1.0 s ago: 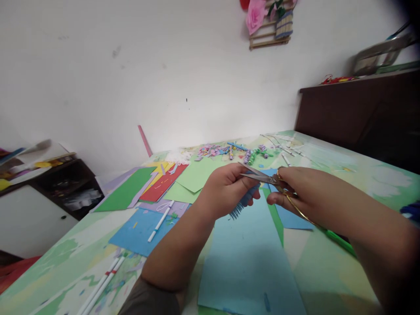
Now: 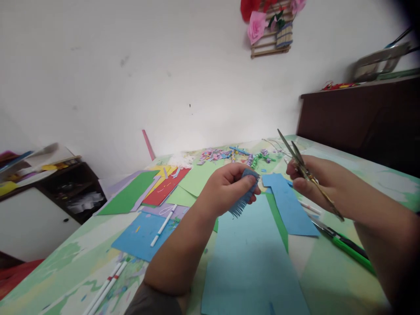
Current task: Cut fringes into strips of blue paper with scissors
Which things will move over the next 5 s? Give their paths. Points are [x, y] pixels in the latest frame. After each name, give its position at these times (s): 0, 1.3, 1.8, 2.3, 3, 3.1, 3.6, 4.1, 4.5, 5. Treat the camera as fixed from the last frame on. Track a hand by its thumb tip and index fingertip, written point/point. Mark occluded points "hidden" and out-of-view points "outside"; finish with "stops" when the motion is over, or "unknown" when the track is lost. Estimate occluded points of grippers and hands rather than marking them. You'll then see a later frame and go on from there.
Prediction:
gold-handled scissors: [304, 170] [296, 157] [279, 169] [277, 167] [264, 168] [269, 166] [280, 169] [296, 174] [312, 158] [298, 145]
fringed blue paper strip: [244, 192] [301, 185] [301, 185] [301, 185] [301, 185] [301, 185] [301, 185] hidden hidden hidden
long blue paper sheet: [289, 205] [289, 205] [289, 205] [289, 205] [289, 205] [294, 202] [295, 203] [311, 208] [285, 167] [265, 166]
left hand: [257, 179]/[256, 179] [246, 196]/[243, 191] [243, 209]/[240, 202] [257, 211]/[248, 206] [277, 189]/[270, 185] [271, 185]/[265, 183] [272, 182]/[267, 179] [273, 177]/[269, 175] [257, 154]/[256, 156] [238, 152]/[239, 155]
right hand: [287, 180]/[292, 181] [291, 167]/[294, 165] [277, 176]/[280, 173] [277, 173]/[280, 171] [262, 171]/[263, 169] [265, 169]/[266, 167] unknown

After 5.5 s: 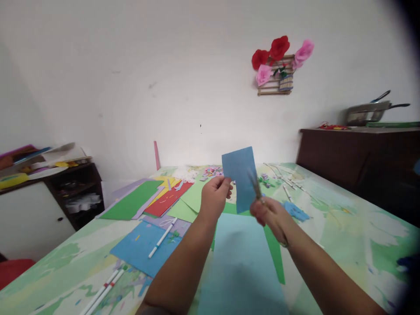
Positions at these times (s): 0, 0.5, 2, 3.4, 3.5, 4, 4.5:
gold-handled scissors: [259, 196] [240, 204] [246, 203] [243, 210] stops
long blue paper sheet: [242, 177] [240, 178] [253, 182] [250, 186] stops
left hand: [230, 178]/[231, 186] [227, 179]/[228, 190] [238, 190]/[235, 205] [234, 183]/[235, 191] [234, 182]/[234, 191] [232, 183]/[231, 197] [230, 183]/[228, 197]
right hand: [253, 198]/[257, 211] [240, 207]/[242, 226] [243, 205]/[238, 223] [233, 213]/[241, 231] [232, 214]/[239, 229] [231, 217]/[236, 227] [231, 216]/[241, 228]

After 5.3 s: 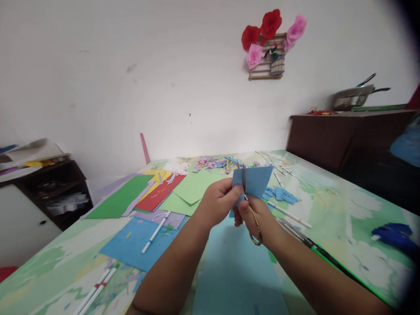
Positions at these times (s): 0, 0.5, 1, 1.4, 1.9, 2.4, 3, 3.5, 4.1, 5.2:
gold-handled scissors: [245, 192] [243, 197] [252, 187] [255, 187] [257, 191] [256, 194] [259, 197] [260, 195] [256, 198] [257, 199]
long blue paper sheet: [257, 180] [253, 188] [250, 214] stops
small blue paper strip: [238, 178] [233, 178] [233, 187] [241, 187] [243, 186] [245, 189] [243, 191] [244, 190] [243, 193] [243, 194]
left hand: [242, 186]/[241, 198] [237, 182]/[234, 191] [239, 180]/[239, 183] [243, 193]/[248, 189] [245, 189]/[249, 189] [244, 193]/[251, 200] [246, 195]/[249, 200] [243, 194]/[251, 198] [240, 198]/[250, 203] [239, 200]/[247, 207]
right hand: [240, 199]/[235, 213] [232, 197]/[238, 212] [240, 196]/[250, 197] [245, 202]/[260, 199] [248, 206]/[261, 200] [246, 212]/[261, 207] [245, 216]/[268, 208] [251, 215]/[265, 203] [246, 219]/[263, 207] [246, 221]/[264, 211]

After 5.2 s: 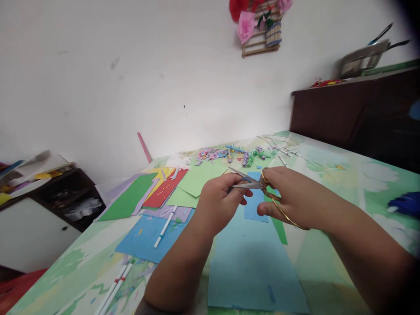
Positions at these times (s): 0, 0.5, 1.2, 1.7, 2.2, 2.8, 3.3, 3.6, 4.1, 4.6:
gold-handled scissors: [261, 185] [259, 185] [259, 188] [258, 187] [259, 187] [259, 191] [260, 189] [261, 189] [259, 195] [260, 195]
small blue paper strip: [245, 181] [244, 180] [243, 183] [242, 182] [243, 182] [245, 186] [244, 186] [245, 186] [245, 191] [242, 189]
left hand: [241, 188]/[251, 194] [245, 184]/[251, 194] [240, 187]/[247, 196] [243, 186]/[249, 194] [242, 188]/[248, 194] [244, 194]/[251, 200] [245, 193]/[251, 198] [239, 194]/[248, 206] [239, 197]/[247, 214] [236, 197]/[245, 209]
right hand: [252, 207]/[270, 195] [248, 207]/[268, 199] [251, 207]/[269, 200] [250, 203]/[267, 198] [249, 209]/[268, 198] [248, 210]/[268, 202] [250, 207]/[269, 201] [251, 213]/[270, 201] [247, 219]/[270, 209] [249, 228]/[269, 207]

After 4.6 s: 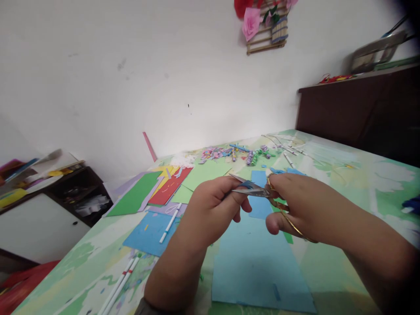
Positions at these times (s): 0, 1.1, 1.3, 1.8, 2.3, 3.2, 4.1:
left hand: [242, 193]/[251, 205] [246, 193]/[255, 203] [246, 193]/[254, 207] [246, 197]/[254, 218] [246, 194]/[252, 208] [249, 192]/[251, 215] [252, 197]/[257, 211]
right hand: [255, 225]/[276, 204] [252, 212]/[273, 201] [252, 213]/[272, 202] [255, 218]/[276, 210] [249, 217]/[272, 207] [253, 215]/[277, 207] [252, 219]/[275, 212]

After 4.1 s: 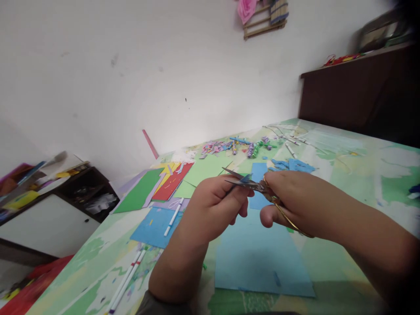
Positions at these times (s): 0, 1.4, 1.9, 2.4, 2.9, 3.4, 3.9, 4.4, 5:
left hand: [248, 189]/[253, 203] [245, 182]/[251, 200] [250, 184]/[251, 203] [246, 186]/[249, 205] [247, 183]/[246, 210] [243, 181]/[247, 198] [250, 184]/[248, 212] [246, 184]/[246, 210] [245, 183]/[251, 195]
right hand: [250, 210]/[274, 203] [254, 203]/[277, 197] [254, 210]/[282, 196] [260, 217]/[280, 196] [255, 216]/[279, 196] [253, 210]/[281, 195] [253, 214]/[276, 198] [256, 206]/[277, 204] [250, 207]/[278, 201]

